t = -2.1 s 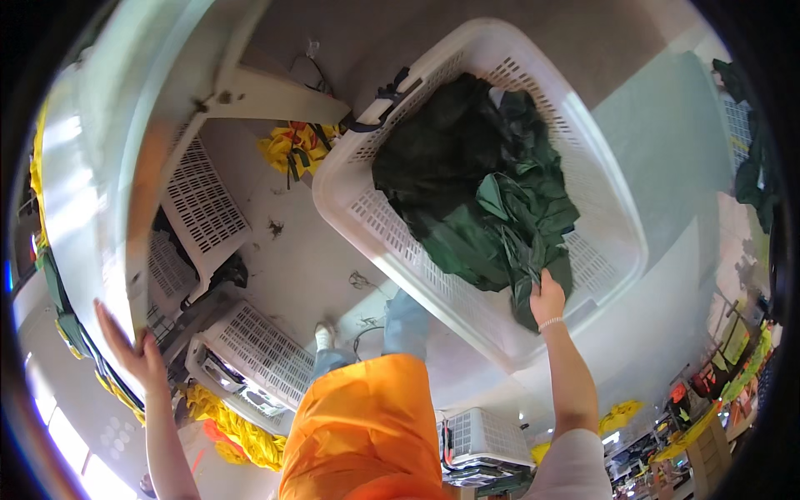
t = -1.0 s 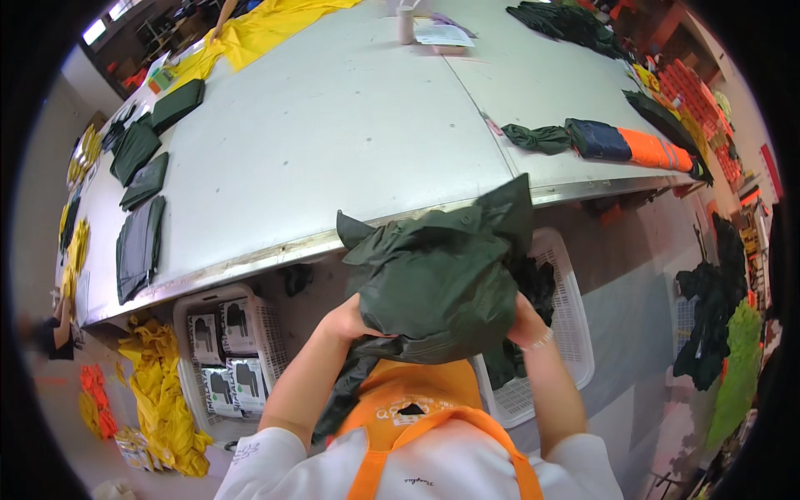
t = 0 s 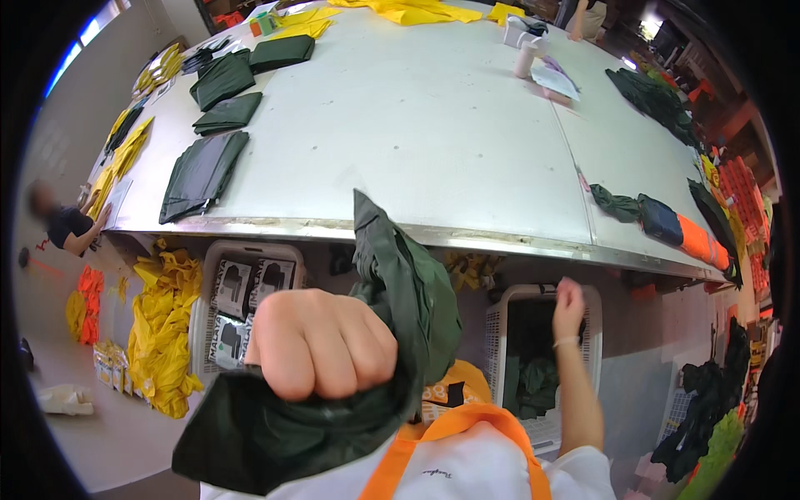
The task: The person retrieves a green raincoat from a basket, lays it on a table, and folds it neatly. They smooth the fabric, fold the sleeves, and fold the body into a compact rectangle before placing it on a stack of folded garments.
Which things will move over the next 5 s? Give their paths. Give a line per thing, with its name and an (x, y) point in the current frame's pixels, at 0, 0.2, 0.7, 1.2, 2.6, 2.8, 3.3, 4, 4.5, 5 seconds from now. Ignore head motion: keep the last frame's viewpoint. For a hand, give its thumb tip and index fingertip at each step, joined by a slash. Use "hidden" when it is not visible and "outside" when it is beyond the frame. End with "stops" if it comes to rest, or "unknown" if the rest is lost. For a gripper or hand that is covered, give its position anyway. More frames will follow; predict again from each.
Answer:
dark green raincoat: (381, 337) (403, 340) (317, 335) (396, 134) (418, 161) (404, 157) (400, 167) (396, 164) (412, 171) (418, 168)
left hand: (294, 411)/(287, 360) (318, 469)/(306, 403) (160, 348)/(173, 347) (221, 67)/(214, 69) (369, 118)/(361, 112) (445, 164)/(451, 190) (468, 156)/(493, 179) (455, 137)/(457, 137) (410, 171)/(388, 147) (358, 132)/(357, 124)
right hand: (564, 287)/(562, 281) (462, 218)/(446, 199) (517, 255)/(521, 256) (620, 73)/(619, 70) (481, 166)/(479, 161) (490, 114)/(488, 111) (482, 107)/(474, 107) (421, 206)/(418, 209) (496, 199)/(490, 178) (501, 170)/(503, 171)

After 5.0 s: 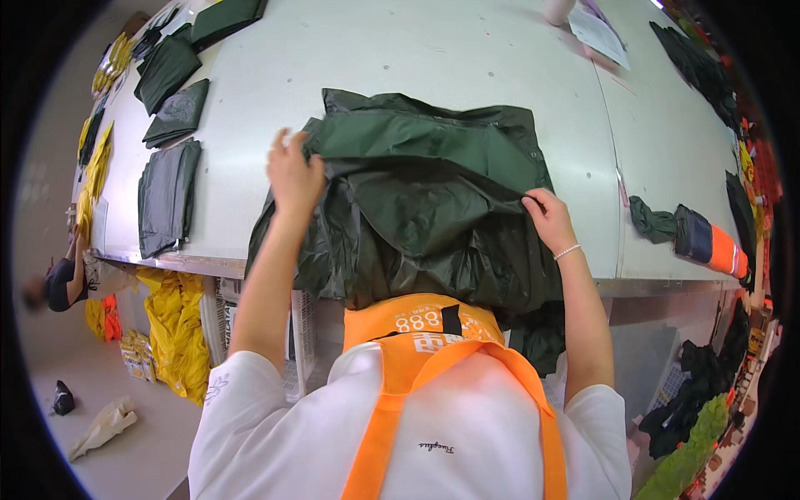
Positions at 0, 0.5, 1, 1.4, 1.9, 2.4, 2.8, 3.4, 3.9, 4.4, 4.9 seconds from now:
dark green raincoat: (410, 206) (389, 204) (414, 201) (425, 198) (414, 191) (427, 192) (429, 186) (430, 188) (428, 191) (427, 194) (432, 197)
pink thread snips: (622, 187) (622, 187) (622, 187) (624, 176) (538, 106) (452, 108) (463, 137) hidden hidden hidden (591, 176)
left hand: (321, 159)/(316, 145) (447, 275)/(445, 265) (333, 173)/(328, 169) (320, 131)/(318, 127) (370, 129)/(365, 123) (412, 146)/(411, 138) (418, 150)/(418, 149) (413, 154)/(413, 156) (414, 160)/(417, 160) (414, 163)/(418, 161) (356, 175)/(345, 153)
right hand: (527, 197)/(529, 195) (536, 152)/(546, 147) (421, 286)/(414, 253) (618, 183)/(626, 180) (528, 109)/(521, 109) (427, 124)/(433, 139) (453, 128)/(443, 139) (434, 155)/(429, 155) (435, 157)/(433, 158) (434, 161)/(434, 160) (583, 178)/(589, 177)

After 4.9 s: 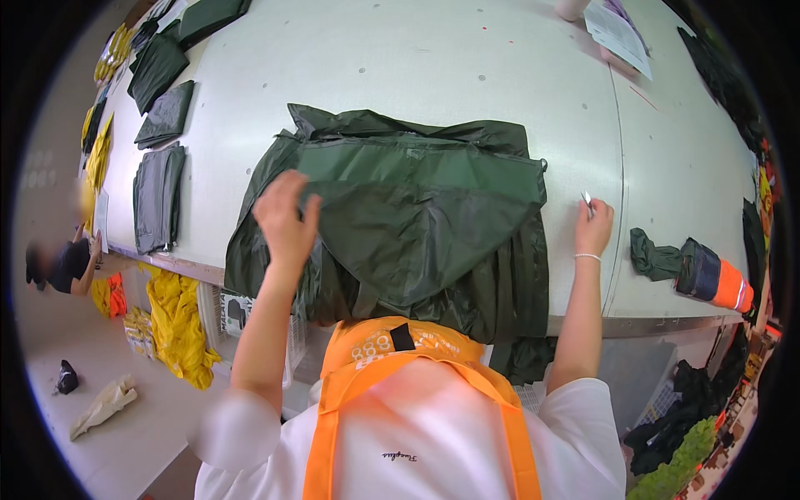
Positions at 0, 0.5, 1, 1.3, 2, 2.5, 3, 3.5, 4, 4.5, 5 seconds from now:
dark green raincoat: (394, 225) (376, 223) (372, 218) (375, 221) (370, 223) (374, 218) (371, 212) (370, 218) (370, 216) (379, 216) (376, 218)
pink thread snips: (588, 204) (599, 238) stops
left hand: (314, 201)/(300, 179) (314, 205)/(307, 198) (406, 223)/(415, 205) (417, 226)/(421, 209) (397, 250)/(400, 234) (397, 240)/(402, 225) (398, 238)/(404, 222) (401, 233)/(405, 180) (402, 229)/(406, 179) (399, 208)/(398, 192) (394, 190)/(394, 178)
right hand: (579, 203)/(588, 201) (500, 217)/(506, 209) (415, 245)/(413, 228) (420, 282)/(417, 261) (413, 230)/(424, 225) (410, 209)/(415, 208) (391, 135)/(394, 140) (388, 141)/(391, 146) (429, 218)/(430, 218) (414, 220)/(412, 207) (410, 199)/(416, 192)

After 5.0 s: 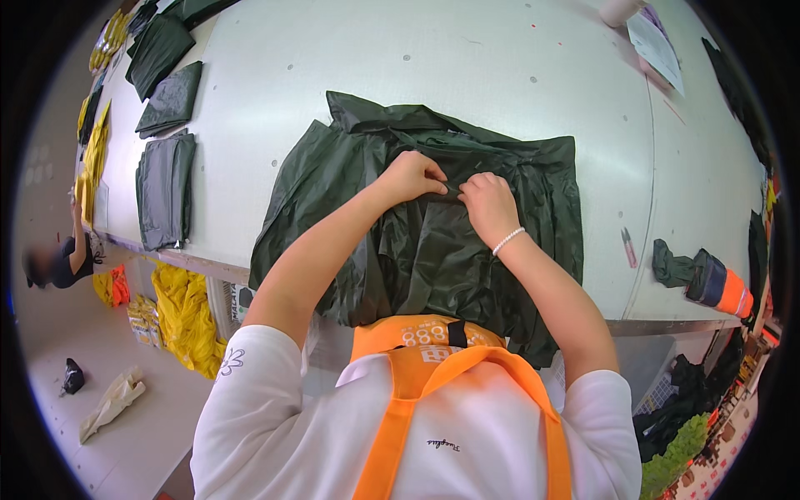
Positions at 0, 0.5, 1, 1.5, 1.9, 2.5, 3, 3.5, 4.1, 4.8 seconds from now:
dark green raincoat: (422, 219) (427, 219) (436, 216) (435, 216) (427, 211) (439, 209) (449, 211) (456, 208) (487, 211) (492, 208)
pink thread snips: (629, 247) (629, 247) (629, 247) (629, 247) (629, 247) (629, 247) (629, 247) (629, 247) (622, 212) (556, 140)
left hand: (442, 190)/(441, 177) (441, 160)/(449, 150) (425, 116)/(424, 110) (428, 121)/(432, 113) (481, 167)/(491, 128) (524, 144)/(514, 130) (515, 131)/(510, 132) (396, 107)/(386, 107) (534, 129)/(539, 129) (539, 127)/(544, 125)
right hand: (459, 201)/(465, 193) (464, 175)/(461, 155) (468, 156)/(466, 149) (475, 128)/(478, 125) (495, 133)/(496, 115) (533, 143)/(539, 135) (536, 141)/(544, 136) (557, 154)/(563, 148) (613, 220)/(620, 213) (551, 144)/(552, 146)

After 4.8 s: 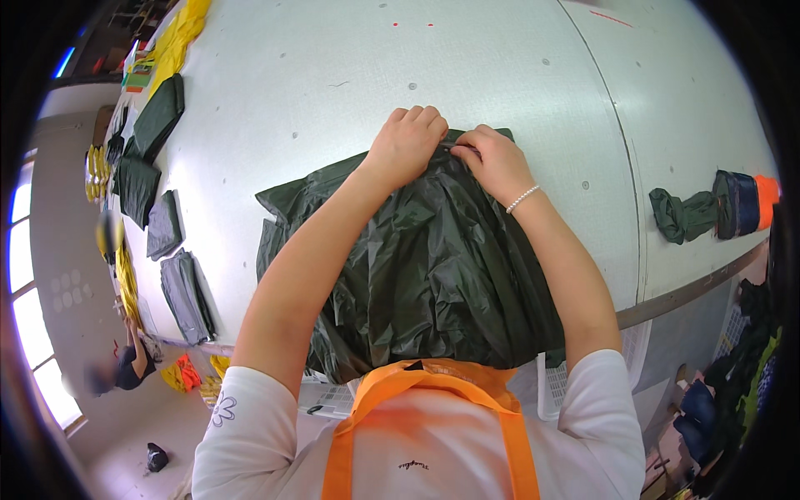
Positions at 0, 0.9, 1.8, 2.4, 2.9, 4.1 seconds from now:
dark green raincoat: (412, 250) (355, 269) (310, 280) (304, 279) (302, 279) (358, 270)
pink thread snips: (451, 146) (274, 173) (261, 218) (272, 218) (262, 218) (476, 189)
left hand: (434, 139)/(437, 134) (268, 249)/(256, 237) (279, 228)/(284, 218) (269, 224)/(276, 216) (269, 225)/(277, 215) (276, 217)/(268, 213)
right hand: (457, 149)/(464, 149) (286, 185)/(292, 172) (270, 219)/(270, 211) (285, 220)/(285, 207) (276, 220)/(278, 210) (453, 182)/(465, 187)

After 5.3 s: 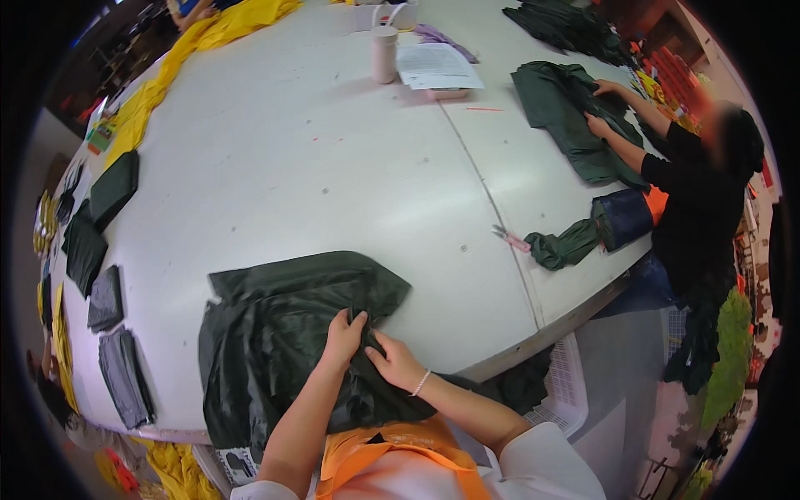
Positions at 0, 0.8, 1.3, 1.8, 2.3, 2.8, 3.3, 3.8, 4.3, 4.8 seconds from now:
dark green raincoat: (300, 344) outside outside (246, 361) (287, 301) (276, 308) (273, 327) (268, 340) (279, 342) (259, 364)
pink thread snips: (512, 239) (512, 239) (512, 239) (512, 239) (512, 239) (526, 238) (437, 302) (312, 380) (399, 365) (297, 415)
left hand: (365, 316)/(355, 309) outside outside (53, 220)/(33, 195) (263, 340)/(236, 316) (216, 398)/(208, 401) (285, 418)/(295, 420) (292, 414)/(304, 417) (309, 406)/(319, 405) (296, 416)/(304, 414)
right hand: (371, 350)/(370, 331) (494, 451)/(494, 449) outside (192, 2)/outside (319, 349)/(312, 313) (524, 241)/(526, 230) (371, 309)/(369, 298) (319, 391)/(314, 372) (389, 369)/(395, 353) (306, 420)/(302, 409)

